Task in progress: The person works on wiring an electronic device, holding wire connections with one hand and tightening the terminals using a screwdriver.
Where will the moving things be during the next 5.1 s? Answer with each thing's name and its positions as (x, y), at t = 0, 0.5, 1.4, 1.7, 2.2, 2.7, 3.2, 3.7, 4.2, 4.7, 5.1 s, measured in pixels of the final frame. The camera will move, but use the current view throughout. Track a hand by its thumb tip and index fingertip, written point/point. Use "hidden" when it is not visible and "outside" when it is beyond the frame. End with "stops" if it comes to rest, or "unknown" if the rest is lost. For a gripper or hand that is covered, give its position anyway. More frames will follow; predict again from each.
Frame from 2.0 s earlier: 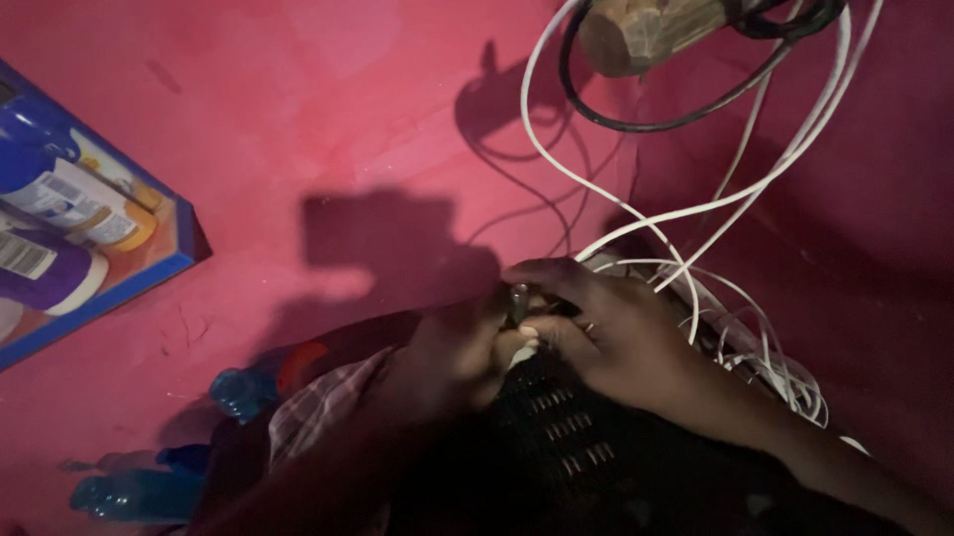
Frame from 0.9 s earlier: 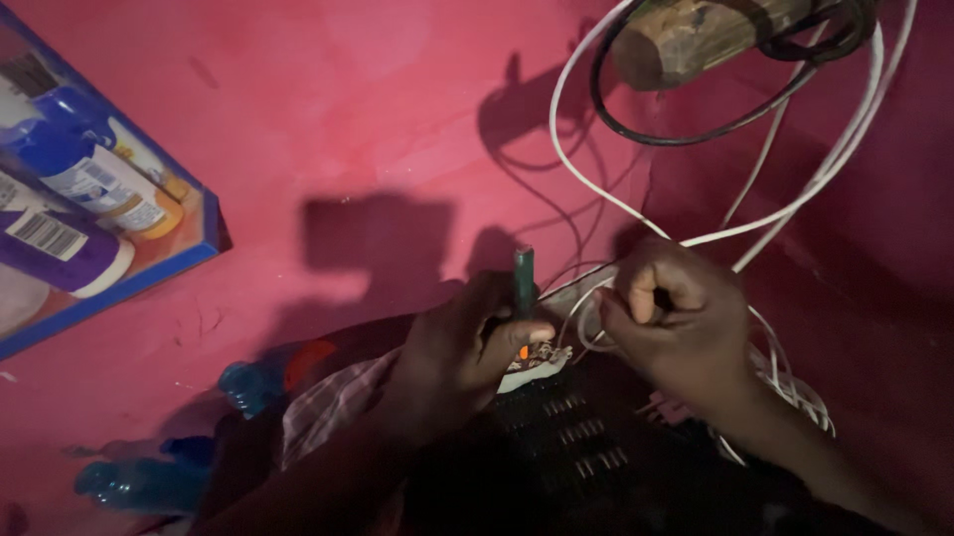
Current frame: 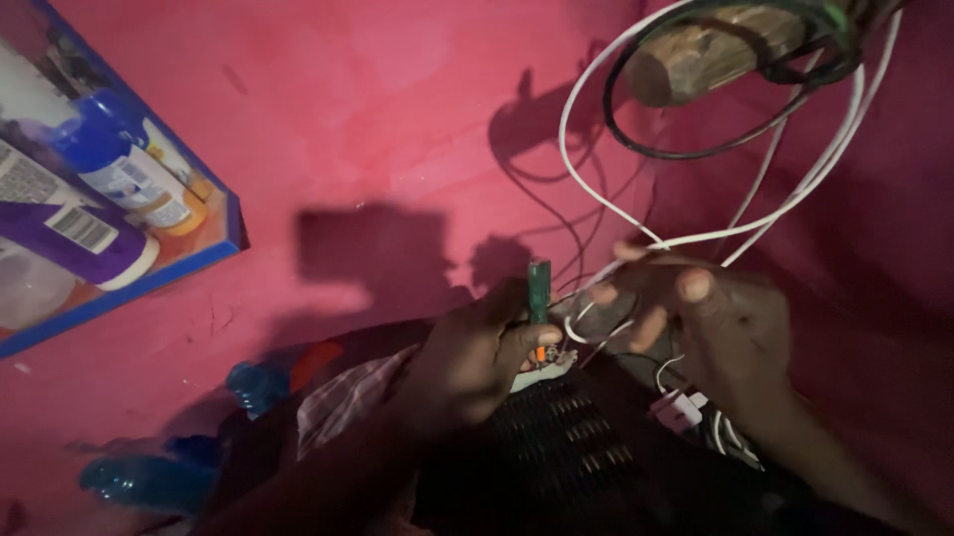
green and orange screwdriver: (540, 305) (560, 322) (557, 330) (556, 320) (555, 320) (553, 323) (548, 328) (546, 326) (544, 322) (535, 327) (537, 309)
opened white power strip: (543, 369) (557, 375) (550, 388) (551, 388) (546, 386) (542, 389) (544, 391) (541, 389) (540, 386) (531, 393) (531, 375)
left hand: (549, 335)/(532, 317) (564, 357)/(535, 345) (568, 365)/(544, 339) (572, 352)/(544, 322) (569, 354)/(540, 328) (565, 357)/(542, 333) (560, 361)/(531, 338) (556, 360)/(526, 342) (554, 354)/(530, 339) (552, 360)/(528, 341) (542, 342)/(518, 326)
right hand: (686, 297)/(627, 262) (751, 376)/(738, 273) (784, 497)/(790, 368) outside/(943, 411) (916, 249)/outside (707, 202)/(718, 14) (590, 163)/outside (483, 72)/outside (481, 132)/outside (525, 73)/outside (506, 123)/outside

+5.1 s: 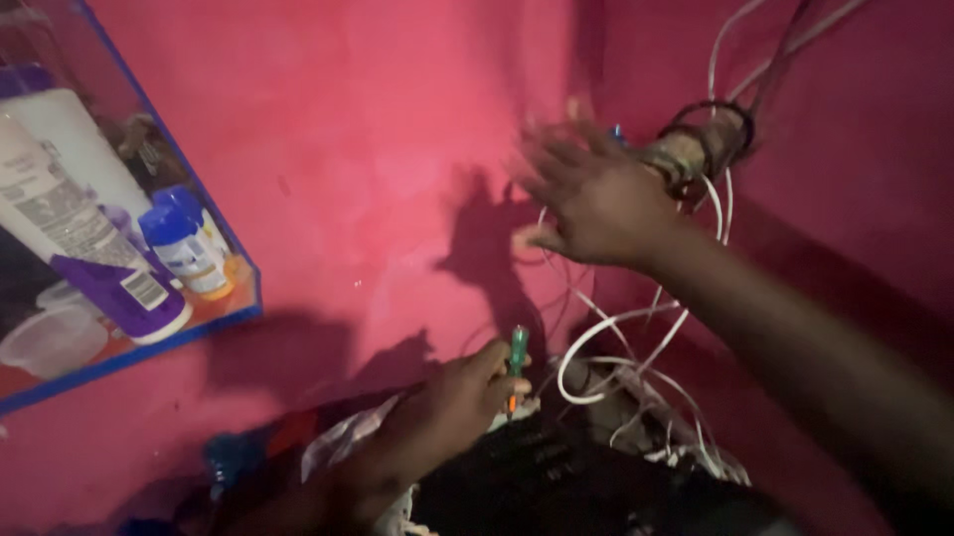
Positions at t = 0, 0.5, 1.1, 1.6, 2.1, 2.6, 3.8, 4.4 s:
green and orange screwdriver: (517, 360) (519, 365) (516, 368) (516, 367) (518, 362) (520, 365) (539, 360) (550, 370)
left hand: (522, 384)/(503, 376) (525, 392)/(514, 375) (522, 392)/(510, 378) (521, 388)/(516, 377) (526, 382)/(515, 371) (526, 390)/(507, 384) (521, 394)/(520, 387) (495, 431)/(509, 414)
right hand: (505, 229)/(496, 129) (529, 242)/(540, 176) (523, 234)/(547, 192) (514, 206)/(537, 133) (518, 249)/(522, 168) (524, 219)/(546, 108) (532, 351)/(534, 364) (529, 379)/(533, 376)

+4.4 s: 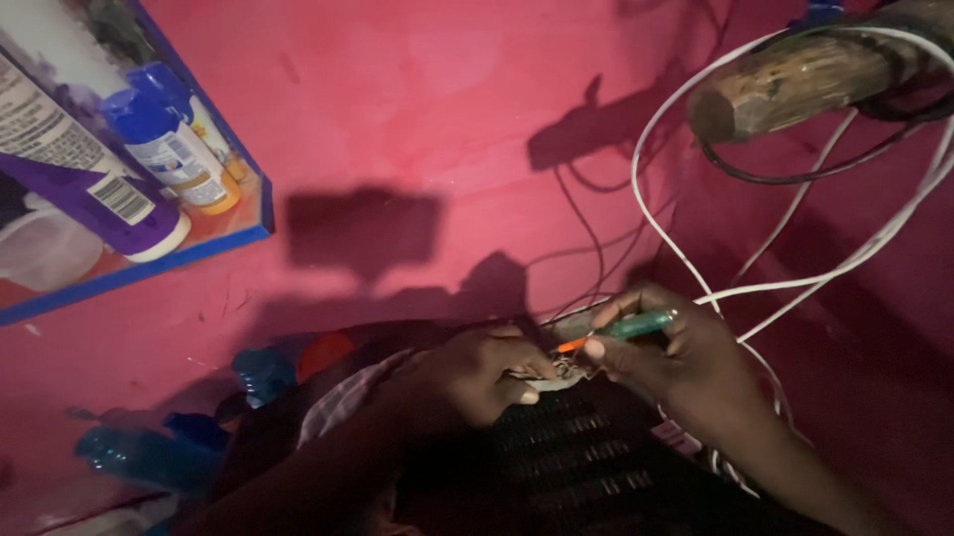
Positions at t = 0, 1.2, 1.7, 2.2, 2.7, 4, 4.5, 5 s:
green and orange screwdriver: (620, 329) (588, 347) (579, 338) (581, 333) (578, 357) (581, 382) (590, 371) (589, 368)
opened white power strip: (553, 377) (559, 403) (561, 397) (564, 395) (561, 399) (567, 412) stops
left hand: (535, 395)/(555, 374) (544, 405)/(553, 397) (558, 402)/(572, 383) (554, 402)/(564, 388) (554, 402)/(559, 390) (570, 418)/(557, 411) (560, 417)/(570, 408) (557, 412)/(569, 397)
right hand: (590, 340)/(595, 332) (564, 367)/(580, 371) (554, 373)/(559, 306) (572, 368)/(562, 260) (572, 380)/(551, 320) (582, 402)/(550, 343) (587, 391)/(563, 331) (587, 388)/(568, 311)

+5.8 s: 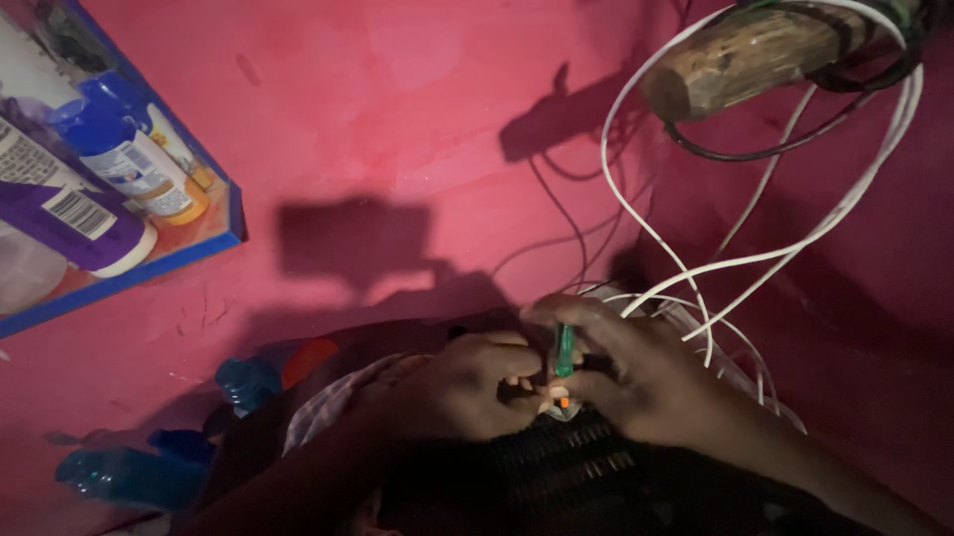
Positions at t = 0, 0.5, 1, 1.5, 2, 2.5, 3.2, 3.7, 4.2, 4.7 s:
right hand: (561, 384)/(540, 309) (555, 377)/(540, 311) (555, 389)/(541, 320) (561, 396)/(543, 324) (556, 385)/(546, 310) (559, 384)/(546, 314) (554, 382)/(545, 304) (556, 391)/(541, 327) (550, 391)/(537, 328) (561, 392)/(546, 325)

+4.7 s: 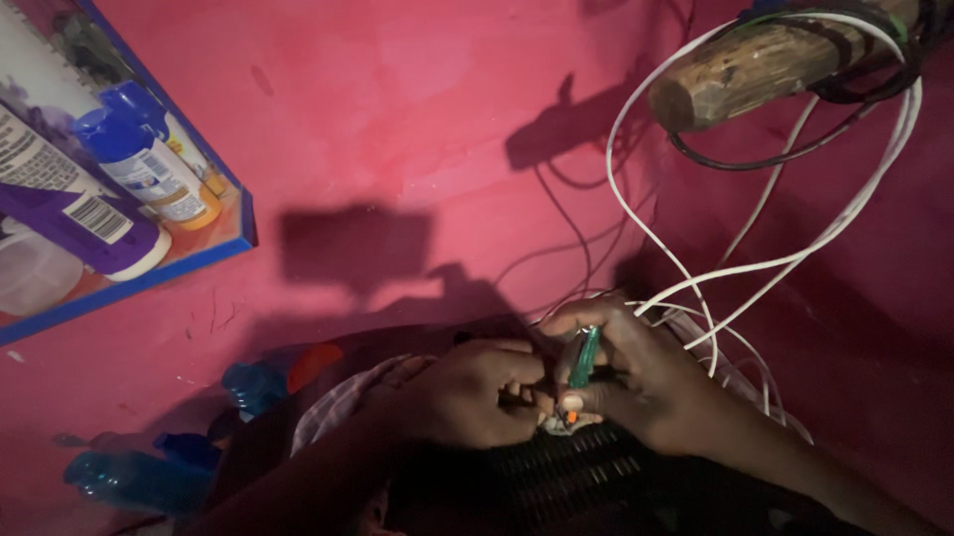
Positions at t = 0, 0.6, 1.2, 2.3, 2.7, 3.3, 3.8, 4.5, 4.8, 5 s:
green and orange screwdriver: (581, 372) (590, 368) (585, 385) (603, 385) (599, 390) (597, 393) (605, 386) (620, 368) (610, 379) (607, 392)
opened white power strip: (558, 426) (565, 426) (562, 441) (581, 463) (579, 464) (575, 456) (583, 464) (567, 458) (574, 457) (577, 464)
left hand: (544, 415)/(546, 400) (540, 425)/(546, 414) (550, 443)/(552, 429) (552, 468)/(563, 451) (547, 466)/(550, 445) (549, 460)/(554, 442) (558, 466)/(555, 444) (565, 464)/(578, 457) (569, 462)/(579, 451) (568, 466)/(579, 447)
right hand: (568, 397)/(553, 330) (575, 397)/(564, 322) (574, 411)/(554, 342) (587, 420)/(561, 330) (584, 427)/(557, 332) (582, 430)/(554, 348) (593, 424)/(567, 322) (610, 399)/(599, 300) (594, 418)/(578, 327) (596, 430)/(568, 342)

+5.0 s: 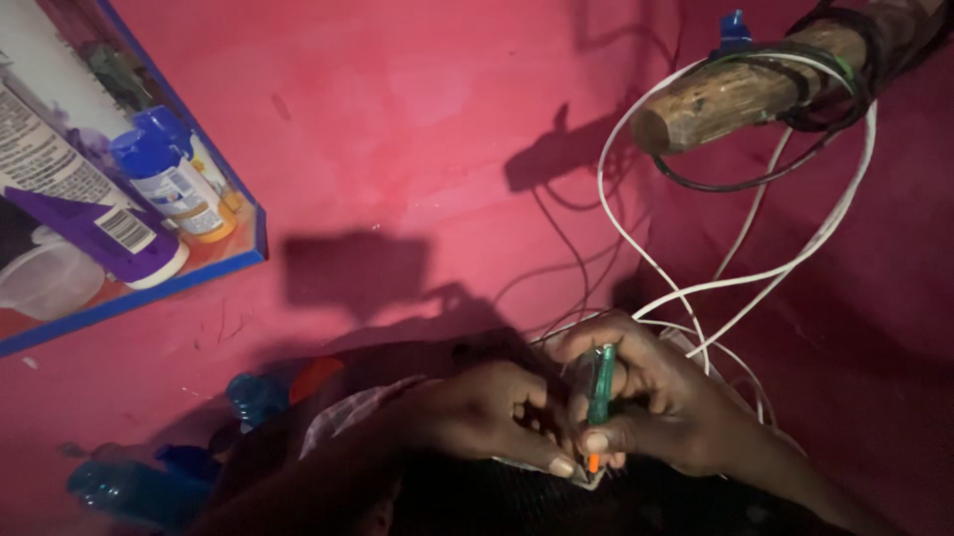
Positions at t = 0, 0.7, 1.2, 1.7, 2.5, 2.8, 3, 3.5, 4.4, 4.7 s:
green and orange screwdriver: (599, 404) (606, 379) (612, 401) (609, 407) (598, 390) (581, 376) (584, 368) (627, 329) (582, 364) (579, 379)
opened white power strip: (572, 475) (566, 455) (586, 481) (588, 483) (579, 469) (559, 431) (554, 420) (507, 425) (537, 423) (540, 432)
left hand: (563, 476)/(574, 459) (575, 455)/(592, 442) (567, 479)/(578, 463) (571, 481)/(585, 462) (566, 467)/(580, 450) (554, 431)/(564, 415) (551, 424)/(549, 416) (537, 397)/(531, 388) (551, 421)/(544, 399) (557, 431)/(559, 405)
right hand: (589, 440)/(562, 357) (588, 414)/(575, 333) (597, 436)/(569, 352) (597, 443)/(574, 360) (584, 424)/(567, 348) (570, 401)/(562, 339) (574, 389)/(567, 325) (606, 350)/(631, 257) (573, 389)/(560, 323) (573, 401)/(549, 328)

